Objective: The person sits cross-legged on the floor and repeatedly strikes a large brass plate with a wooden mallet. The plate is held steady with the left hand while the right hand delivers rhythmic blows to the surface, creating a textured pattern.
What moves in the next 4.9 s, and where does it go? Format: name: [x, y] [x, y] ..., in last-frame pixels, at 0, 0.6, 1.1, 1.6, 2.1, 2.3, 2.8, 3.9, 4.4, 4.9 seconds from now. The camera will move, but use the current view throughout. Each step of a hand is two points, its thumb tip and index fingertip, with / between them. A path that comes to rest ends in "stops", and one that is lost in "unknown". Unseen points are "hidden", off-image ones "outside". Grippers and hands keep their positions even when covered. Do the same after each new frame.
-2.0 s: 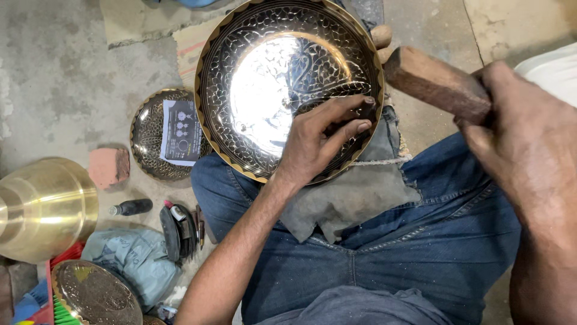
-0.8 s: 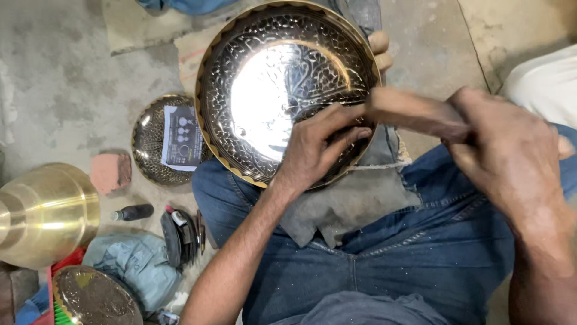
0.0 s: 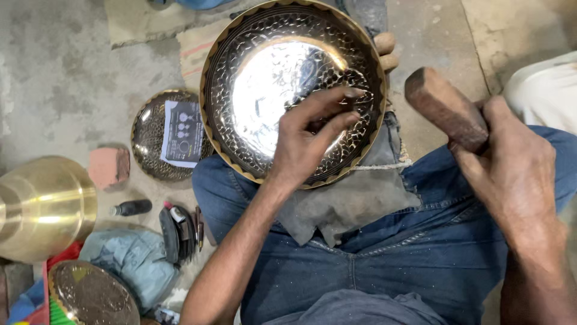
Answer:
wooden mallet stick: [455, 116] [437, 114] [480, 89] [468, 89] [437, 119] [430, 115] [424, 122] [481, 78] [420, 112] [407, 80]
small metal chisel: [344, 99] [362, 109] [367, 112] [366, 112] [360, 115] [361, 114] [355, 120] [371, 118] [368, 121] [195, 120]
left hand: [352, 121]/[353, 98] [363, 131]/[367, 103] [365, 133]/[369, 106] [363, 134]/[367, 107] [363, 134]/[366, 105] [364, 135]/[368, 110] [365, 134]/[369, 112] [362, 138]/[371, 110] [361, 138]/[369, 116] [203, 117]/[181, 103]
right hand: [456, 145]/[476, 121] [440, 141]/[448, 99] [448, 117]/[475, 95] [455, 134]/[463, 111] [455, 128]/[466, 103] [441, 134]/[458, 108] [438, 136]/[453, 106] [440, 120]/[441, 106] [432, 119]/[442, 105] [388, 115]/[401, 98]

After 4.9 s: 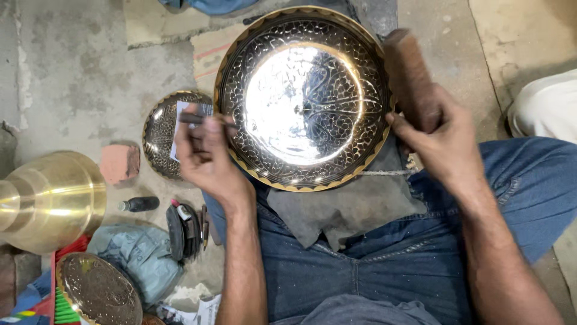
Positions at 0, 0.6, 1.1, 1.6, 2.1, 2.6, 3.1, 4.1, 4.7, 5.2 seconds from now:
large engraved brass plate: [305, 99] [320, 98] stops
wooden mallet stick: [416, 88] [430, 86] [432, 96] [426, 134] [430, 134] [459, 110] [441, 133] [457, 117] [434, 135] [507, 93]
small metal chisel: [206, 120] [346, 129] [353, 131] [363, 133] [362, 136] [365, 132] [364, 136] [364, 138] [354, 137] [354, 136]
left hand: [214, 117]/[193, 103] [358, 144]/[351, 120] [364, 148]/[358, 124] [372, 153]/[366, 126] [373, 155]/[366, 131] [373, 152]/[365, 125] [370, 154]/[364, 129] [366, 157]/[365, 133] [360, 158]/[359, 132] [359, 156]/[357, 131]
right hand: [396, 122]/[409, 106] [412, 119]/[420, 94] [413, 123]/[435, 100] [439, 169]/[441, 123] [450, 163]/[453, 130] [455, 146]/[466, 121] [463, 155]/[465, 131] [462, 155]/[478, 129] [446, 163]/[450, 127] [457, 129]/[475, 128]

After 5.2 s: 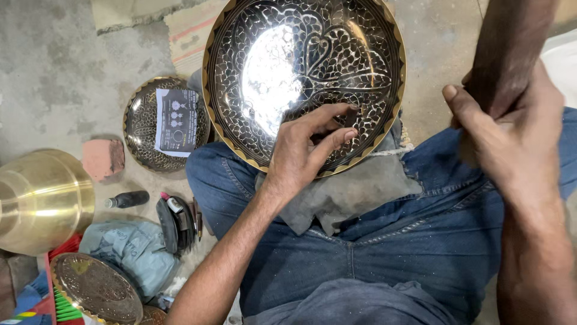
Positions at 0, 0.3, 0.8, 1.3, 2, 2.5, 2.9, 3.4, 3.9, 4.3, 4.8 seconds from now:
wooden mallet stick: [505, 59] [479, 65] [435, 86] [411, 126] [418, 130] [443, 109] [415, 131] [428, 119] [450, 104] [420, 123] [408, 122]
small metal chisel: [345, 115] [346, 115] [347, 116] [343, 121] [347, 121] [351, 119] [348, 123] [354, 121] [356, 122] [341, 117] [339, 118]
right hand: [452, 100]/[471, 99] [443, 111]/[464, 86] [434, 142]/[445, 115] [434, 147]/[448, 126] [440, 150]/[455, 126] [429, 147]/[450, 126] [436, 153]/[450, 132] [428, 143]/[460, 126] [430, 154]/[443, 129] [437, 150]/[448, 124] [428, 151]/[427, 111]

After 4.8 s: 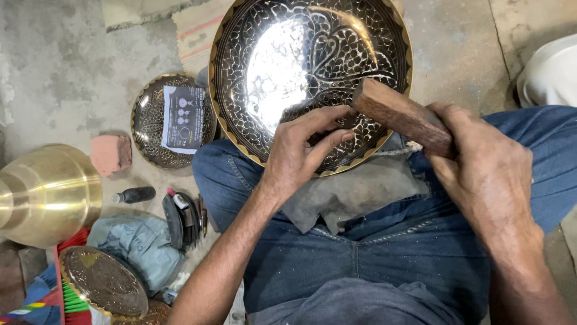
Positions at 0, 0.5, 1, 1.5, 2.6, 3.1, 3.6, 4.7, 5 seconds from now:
wooden mallet stick: [415, 122] [462, 90] [413, 123] [414, 122] [419, 127] [431, 115] [408, 135] [409, 143] [428, 138]
right hand: [435, 152]/[435, 111] [432, 131]/[452, 102] [432, 147]/[447, 122] [434, 144]/[447, 119] [429, 154]/[443, 124] [430, 163]/[442, 129] [431, 162]/[442, 131] [431, 171]/[445, 142] [428, 169]/[446, 140]

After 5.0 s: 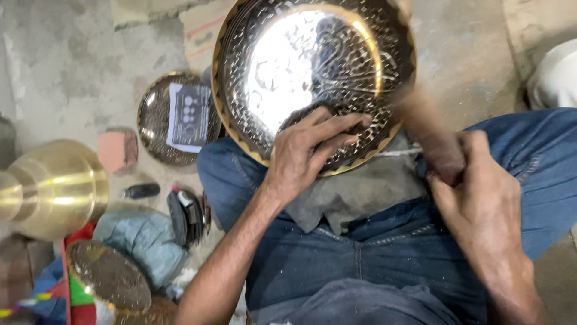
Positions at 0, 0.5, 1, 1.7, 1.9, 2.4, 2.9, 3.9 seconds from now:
wooden mallet stick: [435, 140] [449, 127] [416, 91] [436, 100] [426, 112] [436, 99] [428, 109] [430, 118]
small metal chisel: [359, 125] [322, 108] [347, 108] [353, 110] [347, 115] [354, 110] [357, 112] [360, 112]
left hand: [351, 142]/[358, 115] [330, 125]/[332, 103] [356, 128]/[354, 101] [355, 130]/[355, 103] [355, 129]/[351, 102] [356, 130]/[357, 105] stops
right hand: [433, 171]/[453, 143] [426, 155]/[459, 134] [406, 125]/[428, 84] [444, 124]/[455, 92] [452, 128]/[464, 104] [439, 127]/[457, 103] [446, 137]/[459, 115] [445, 151]/[458, 124]

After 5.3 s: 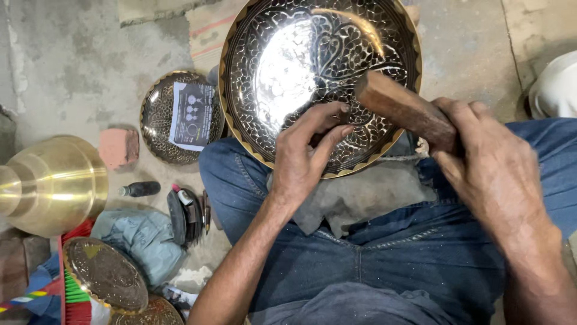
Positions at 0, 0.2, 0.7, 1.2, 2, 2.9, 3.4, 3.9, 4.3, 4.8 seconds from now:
large engraved brass plate: [320, 78] [319, 78] [320, 80] [320, 80] [319, 81] [319, 80] [319, 78] [318, 80] [320, 79] [338, 75]
wooden mallet stick: [417, 116] [417, 111] [444, 77] [413, 115] [427, 91] [411, 125] [423, 116] [412, 129] [411, 128] [444, 83]
small metal chisel: [338, 116] [342, 114] [344, 113] [339, 120] [346, 116] [341, 125] [350, 119] [345, 124] [342, 127] [247, 86]
left hand: [349, 133]/[344, 107] [349, 133]/[343, 105] [349, 132]/[345, 106] [348, 132]/[346, 105] [350, 134]/[347, 110] [346, 136]/[346, 109] [348, 136]/[348, 109] [350, 138]/[350, 111] [347, 139]/[348, 114] [268, 74]/[248, 53]
right hand: [438, 150]/[443, 107] [442, 142]/[445, 101] [442, 124]/[462, 104] [441, 138]/[453, 111] [438, 137]/[449, 113] [438, 146]/[450, 124] [434, 153]/[447, 124] [439, 153]/[449, 127] [435, 150]/[447, 127] [414, 119]/[439, 100]

